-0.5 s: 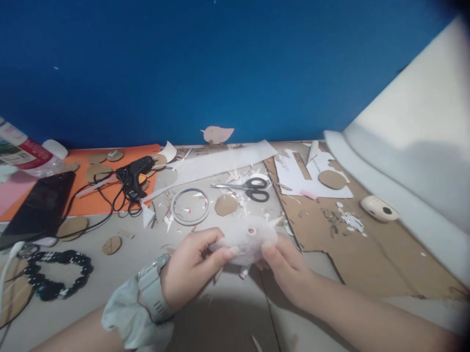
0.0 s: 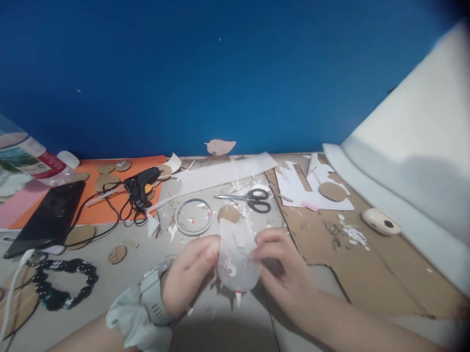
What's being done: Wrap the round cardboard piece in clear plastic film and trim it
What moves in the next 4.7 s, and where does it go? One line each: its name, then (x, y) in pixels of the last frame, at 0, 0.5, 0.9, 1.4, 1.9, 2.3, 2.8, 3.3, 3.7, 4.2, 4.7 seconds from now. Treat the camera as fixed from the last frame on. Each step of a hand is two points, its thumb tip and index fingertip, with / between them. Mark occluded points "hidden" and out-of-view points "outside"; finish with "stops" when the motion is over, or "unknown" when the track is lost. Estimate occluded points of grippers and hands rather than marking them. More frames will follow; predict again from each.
translucent white bird-shaped cutout: (237, 257) (245, 280) (241, 275) (239, 249) (232, 239) (227, 231) (227, 232) (242, 248) (238, 238) (217, 213) (216, 213)
white marker with pink end: (253, 274) (253, 274) (253, 274) (253, 274) (253, 274) (253, 274) (253, 274) (253, 274) (253, 274) (255, 267) (272, 238)
left hand: (220, 237)/(227, 260) (244, 268)/(229, 285) (239, 260)/(232, 274) (240, 266)/(242, 290) (232, 252)/(231, 270) (227, 244)/(219, 265) (227, 244)/(221, 269) (242, 262)/(240, 283) (233, 247)/(224, 277) (220, 231)/(224, 251) (219, 233)/(222, 245)
right hand: (259, 257)/(253, 253) (248, 259)/(260, 272) (252, 256)/(256, 271) (264, 260)/(254, 251) (274, 243)/(260, 260) (293, 224)/(277, 251) (265, 245)/(266, 270) (249, 260)/(251, 267) (259, 245)/(259, 261) (270, 259)/(261, 263) (270, 242)/(255, 233)

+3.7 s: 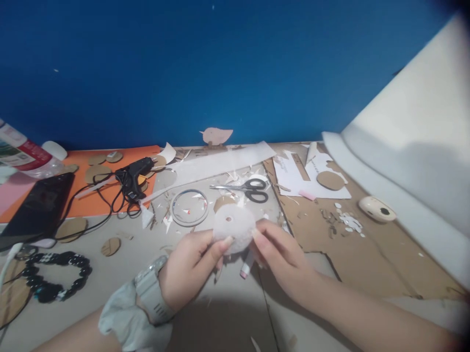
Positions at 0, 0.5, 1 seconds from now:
translucent white bird-shaped cutout: (234, 229) (212, 204) (210, 204)
white marker with pink end: (249, 262) (251, 256) (268, 227)
left hand: (228, 238)/(219, 267) (214, 222)/(219, 242) (214, 224)/(217, 236)
right hand: (254, 235)/(254, 251) (265, 249)/(257, 252) (265, 232)/(250, 223)

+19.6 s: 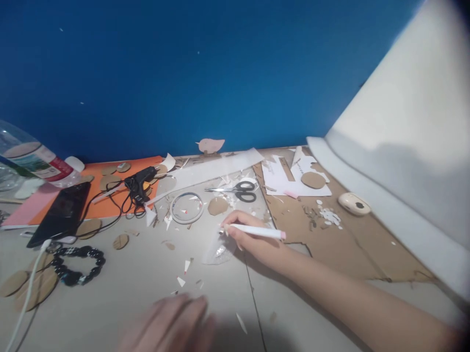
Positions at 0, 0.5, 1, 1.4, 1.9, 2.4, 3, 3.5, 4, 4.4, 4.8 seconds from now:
white marker with pink end: (253, 231) (252, 231) (250, 232) (249, 235) (248, 233) (248, 231) (245, 234) (245, 234) (245, 233) (246, 229) (241, 234)
right hand: (228, 227)/(228, 233) (228, 231)/(235, 240) (225, 235)/(232, 240) (225, 238)/(232, 244) (225, 237)/(233, 243) (224, 234)/(231, 241) (224, 235)/(231, 242) (221, 240)/(228, 244) (220, 241)/(227, 245) (226, 227)/(230, 238) (222, 236)/(228, 242)

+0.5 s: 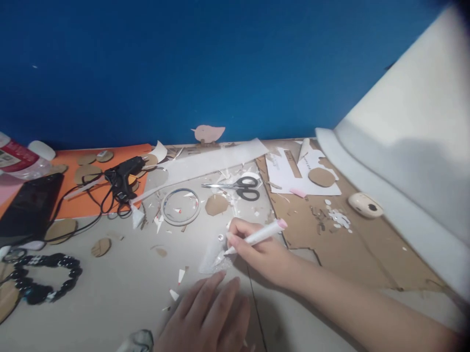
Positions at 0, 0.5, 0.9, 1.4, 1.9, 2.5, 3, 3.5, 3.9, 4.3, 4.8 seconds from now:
white marker with pink end: (256, 238) (254, 239) (252, 242) (252, 239) (252, 237) (248, 240) (248, 241) (248, 240) (250, 237) (244, 241) (245, 239)
left hand: (242, 323)/(242, 299) (245, 319)/(241, 291) stops
right hand: (229, 238)/(236, 248) (225, 241)/(233, 248) (224, 245)/(233, 251) (224, 244)/(234, 251) (223, 241)/(232, 249) (223, 241)/(231, 249) (220, 248)/(227, 252) (219, 249)/(226, 253) (227, 234)/(230, 245) (221, 244)/(228, 250) (222, 243)/(230, 250)

